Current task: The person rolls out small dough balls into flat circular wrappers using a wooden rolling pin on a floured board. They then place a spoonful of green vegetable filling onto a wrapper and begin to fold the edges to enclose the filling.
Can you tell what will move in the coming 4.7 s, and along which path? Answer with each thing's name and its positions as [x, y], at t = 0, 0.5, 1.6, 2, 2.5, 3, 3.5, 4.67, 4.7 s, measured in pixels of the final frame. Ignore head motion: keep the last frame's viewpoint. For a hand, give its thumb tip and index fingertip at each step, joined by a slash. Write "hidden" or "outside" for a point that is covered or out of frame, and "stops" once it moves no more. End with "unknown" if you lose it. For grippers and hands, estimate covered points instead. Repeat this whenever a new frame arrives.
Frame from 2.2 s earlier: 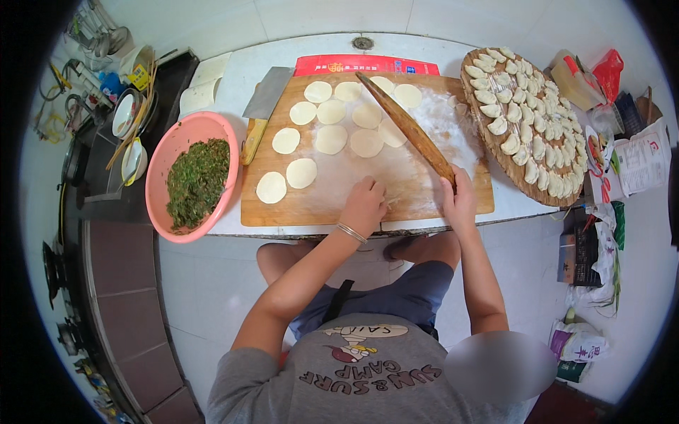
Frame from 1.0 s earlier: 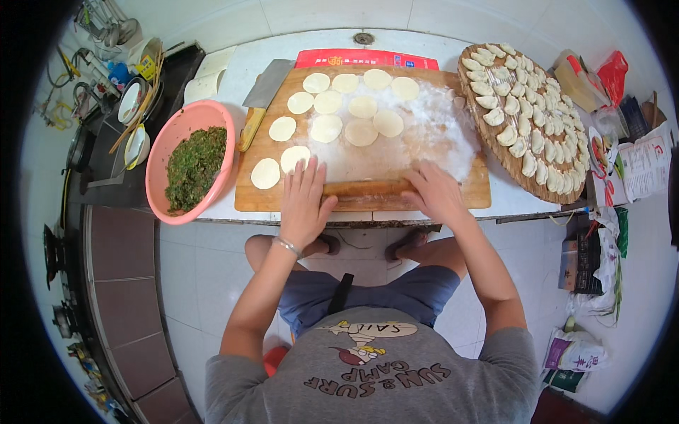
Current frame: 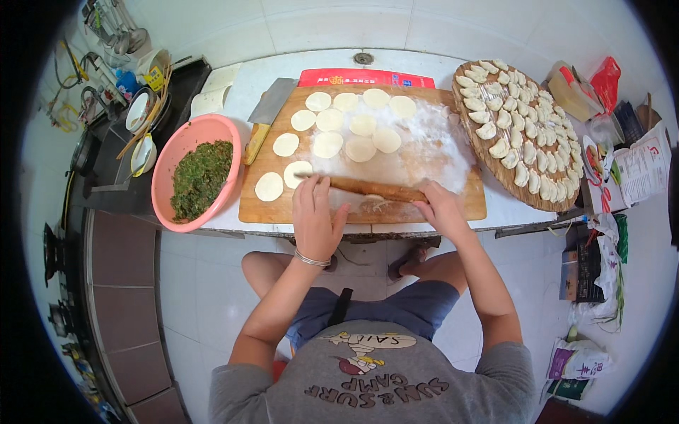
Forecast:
wooden rolling pin: [371, 189] [380, 173] [374, 194] [372, 196] [387, 156] [387, 159] [375, 187] [399, 145] [397, 148]
left hand: [344, 206]/[328, 179] [382, 193]/[381, 186] [341, 199]/[332, 169] [333, 203]/[326, 174] [370, 204]/[366, 192] [365, 190]/[359, 175] [340, 181]/[326, 155] [370, 189]/[368, 178] [369, 189]/[367, 180]
right hand: [414, 204]/[419, 191] [426, 204]/[432, 197] [408, 190]/[407, 162] [404, 207]/[405, 185] [428, 190]/[434, 183] [430, 193]/[438, 184] [404, 181]/[407, 154] [434, 187]/[443, 180] [433, 189]/[443, 182]

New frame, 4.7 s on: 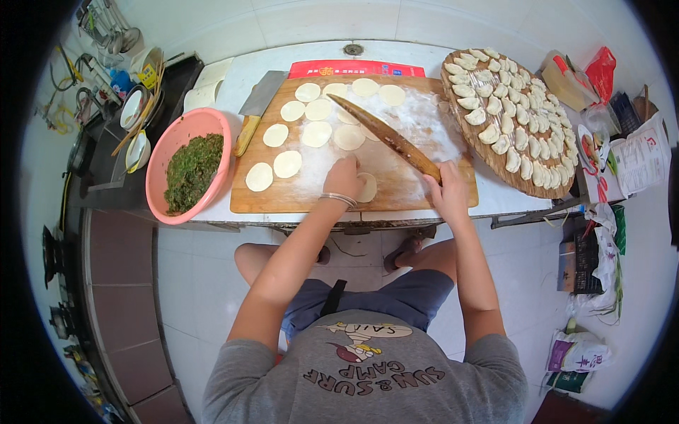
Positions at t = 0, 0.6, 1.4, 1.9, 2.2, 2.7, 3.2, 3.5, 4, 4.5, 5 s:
wooden rolling pin: [387, 136] [379, 156] [362, 177] [388, 151] [393, 145] [370, 185] [372, 164] [409, 134] [415, 140] [424, 145] [468, 159]
dough piece: [365, 188] [354, 181] [354, 181] [356, 181] [370, 177] [364, 188] [364, 188] [369, 186] [362, 180] [342, 158] [315, 169]
left hand: [360, 178]/[358, 169] [329, 182]/[319, 164] [325, 184]/[313, 159] [350, 171]/[348, 167] [360, 178]/[352, 171] [336, 187]/[328, 158] [334, 198]/[328, 171] [364, 186]/[359, 168] [361, 178]/[354, 172] [351, 159]/[347, 143] [434, 115]/[436, 99]
right hand: [424, 176]/[433, 169] [419, 186]/[428, 177] [405, 194]/[409, 175] [429, 187]/[436, 175] [431, 183]/[440, 172] [402, 192]/[403, 174] [415, 192]/[418, 172] [438, 181]/[445, 168] [442, 189]/[449, 176] [447, 195]/[455, 184] [478, 214]/[486, 204]

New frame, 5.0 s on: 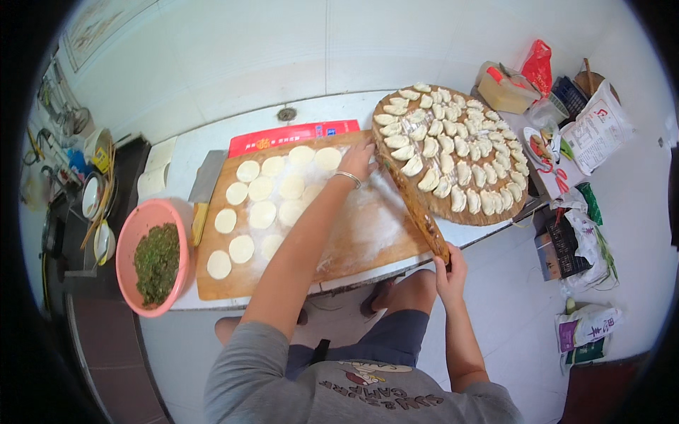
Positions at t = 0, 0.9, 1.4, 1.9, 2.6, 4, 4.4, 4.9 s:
wooden rolling pin: [414, 207] [410, 200] [401, 211] [350, 213] [356, 198] [337, 199] stops
dough piece: hidden [379, 198] [386, 216] stops
left hand: [374, 166]/[374, 149] [374, 199]/[380, 188] [370, 238]/[371, 221] [312, 255]/[300, 233] [260, 253]/[247, 234] [318, 263]/[314, 248] [321, 264]/[315, 252] [334, 238]/[313, 211]
right hand: [435, 257]/[441, 244] [430, 252]/[437, 238] [424, 261]/[430, 246] [382, 251]/[386, 239] [385, 239]/[389, 229] [369, 235]/[375, 223] stops

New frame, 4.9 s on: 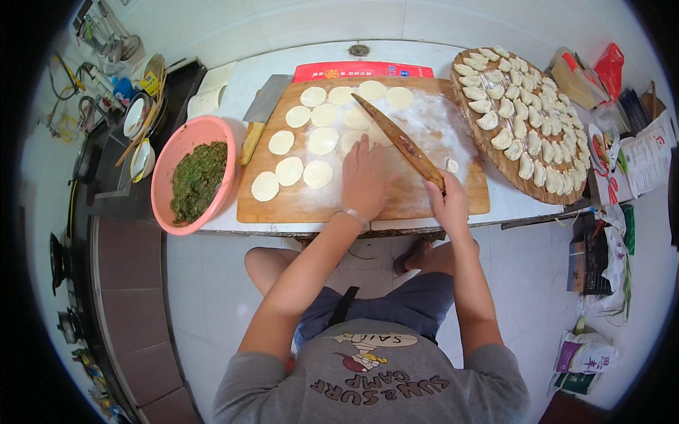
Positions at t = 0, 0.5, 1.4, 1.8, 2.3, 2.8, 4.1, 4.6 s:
wooden rolling pin: [401, 141] [402, 140] [362, 182] [366, 192] [374, 146] [375, 167] [368, 187] [372, 153]
dough piece: hidden hidden [366, 193] [366, 193] [386, 202] [366, 197] [366, 197] [383, 191]
left hand: [394, 178]/[379, 146] [381, 172]/[357, 142] [326, 178]/[311, 153] [329, 195]/[313, 167] [390, 207]/[383, 189] [344, 200]/[334, 189] [351, 199]/[346, 167] [375, 193]/[374, 184]
right hand: [430, 182]/[437, 171] [431, 183]/[438, 171] [390, 169]/[387, 142] [394, 197]/[395, 174] [416, 182]/[424, 170] [416, 195]/[424, 179] [398, 197]/[401, 179] [414, 186]/[417, 184]

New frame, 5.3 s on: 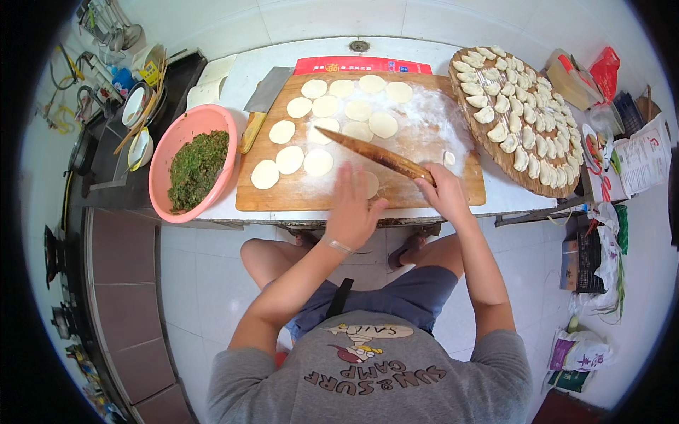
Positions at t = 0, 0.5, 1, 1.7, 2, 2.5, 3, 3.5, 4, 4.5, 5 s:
wooden rolling pin: [379, 156] [364, 183] [363, 194] [397, 136] [387, 138] [368, 166] [369, 182] [395, 128] [396, 135] [371, 174] [402, 137]
dough piece: [368, 184] [368, 184] [368, 184] [367, 186] [373, 178] [373, 178] [373, 178] [380, 177] [371, 178] [366, 187] [369, 184]
left hand: [377, 201]/[356, 166] [330, 182]/[319, 155] [332, 209]/[316, 178] [368, 176]/[362, 171] [357, 179]/[347, 172] [335, 167]/[319, 142] [336, 193]/[321, 161] [376, 165]/[374, 152] [360, 178]/[353, 172] [336, 172]/[323, 143] [358, 181]/[355, 163]
right hand: [416, 182]/[422, 170] [394, 185]/[393, 154] [398, 197]/[395, 174] [429, 176]/[437, 166] [427, 176]/[434, 163] [398, 162]/[398, 133] [401, 185]/[401, 154] [432, 172]/[440, 161] [434, 178]/[442, 167] [402, 183]/[401, 159] [436, 183]/[444, 165]

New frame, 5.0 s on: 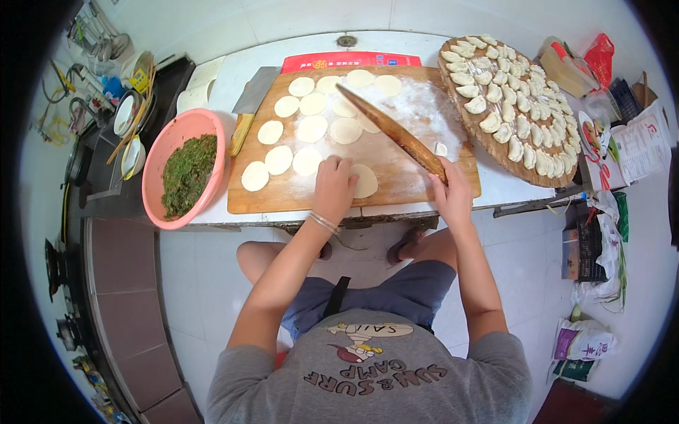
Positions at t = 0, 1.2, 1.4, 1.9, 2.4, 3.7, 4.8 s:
wooden rolling pin: [395, 131] [447, 126] [429, 125] [402, 124] [394, 126] [369, 169] [366, 171]
dough piece: [362, 180] [405, 109] stops
dough piece: [440, 149] [376, 173] [369, 176] [365, 184] hidden [366, 182] [366, 182]
left hand: [351, 178]/[348, 160] [398, 174]/[401, 159] [371, 183]/[373, 168] [368, 189]/[364, 176] [391, 167]/[367, 137] [348, 188]/[347, 158] [334, 178]/[322, 150]
right hand: [431, 177]/[438, 159] [463, 182]/[470, 169] [450, 179]/[458, 165] [431, 175]/[439, 160] [426, 173]/[433, 157] [395, 183]/[400, 167] [395, 172]/[394, 143]

